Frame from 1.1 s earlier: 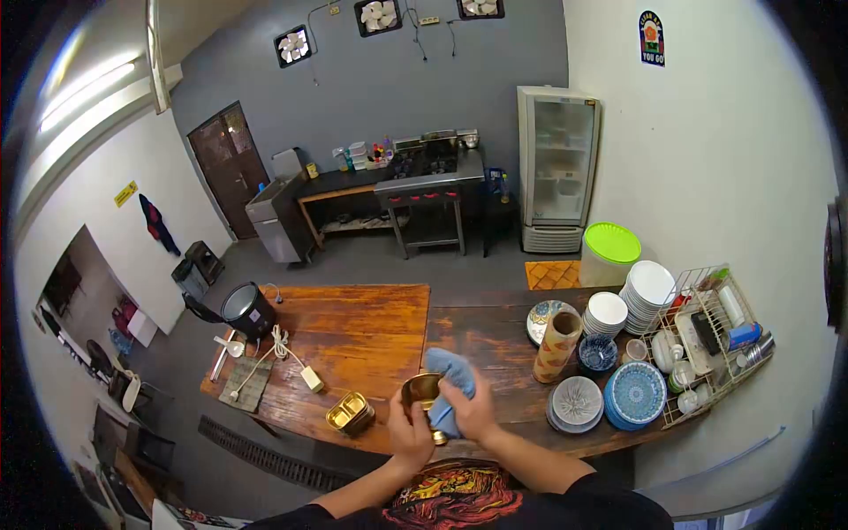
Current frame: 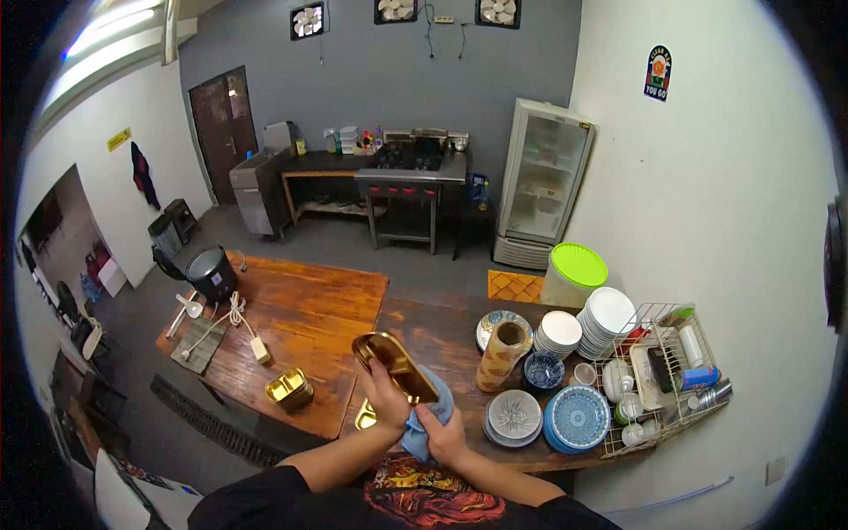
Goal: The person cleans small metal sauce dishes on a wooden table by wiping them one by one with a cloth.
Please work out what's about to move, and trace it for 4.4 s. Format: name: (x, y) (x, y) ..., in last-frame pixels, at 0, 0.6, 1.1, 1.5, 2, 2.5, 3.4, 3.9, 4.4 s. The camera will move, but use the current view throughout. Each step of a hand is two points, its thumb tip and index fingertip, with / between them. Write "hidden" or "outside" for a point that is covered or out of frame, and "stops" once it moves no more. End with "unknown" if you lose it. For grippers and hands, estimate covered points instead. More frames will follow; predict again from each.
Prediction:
blue cloth: (429, 413) (431, 386) (342, 392) (319, 370) (318, 340) (320, 349) (325, 360) (327, 372) (294, 421)
gold two-compartment sauce dish: (395, 367) (382, 391) (294, 368) (285, 355) (320, 396) (319, 384) (326, 418) (328, 399) (270, 357)
left hand: (373, 365)/(375, 347) (374, 381)/(368, 360) (306, 370)/(303, 352) (274, 349)/(297, 348) (290, 372)/(328, 387) (288, 392)/(333, 386) (294, 394)/(342, 403) (326, 418)/(336, 394) (268, 366)/(265, 351)
right hand: (425, 406)/(422, 385) (415, 395)/(425, 379) (327, 408)/(341, 391) (302, 395)/(306, 378) (310, 353)/(315, 346) (318, 364)/(318, 352) (319, 379)/(316, 363) (330, 369)/(326, 357) (292, 415)/(301, 400)

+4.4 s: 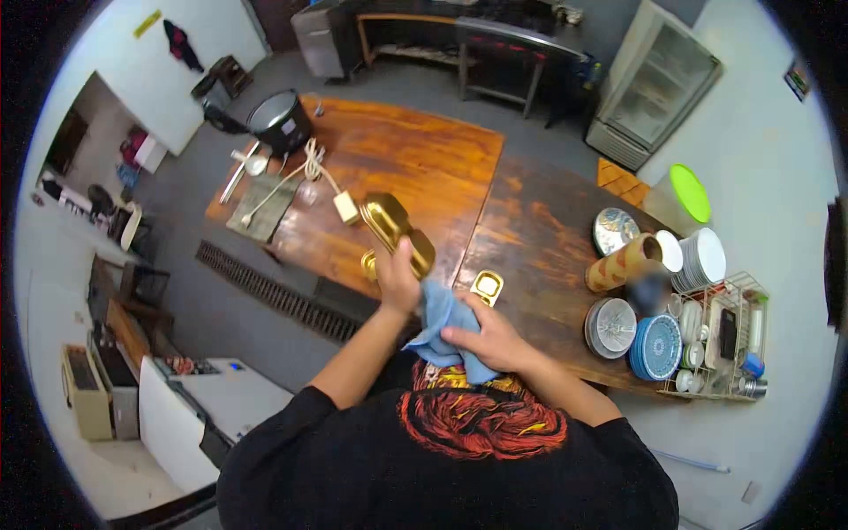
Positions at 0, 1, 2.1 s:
blue cloth: (447, 331) (564, 323) (606, 354)
gold two-compartment sauce dish: (398, 235) (389, 254) (389, 254)
gold two-compartment sauce dish: (484, 293) (484, 293) (530, 297)
left hand: (403, 250)/(396, 228) (435, 281)/(440, 258) (515, 305)/(519, 294)
right hand: (451, 327)/(451, 299) (602, 335)/(573, 295) (602, 370)/(615, 333)

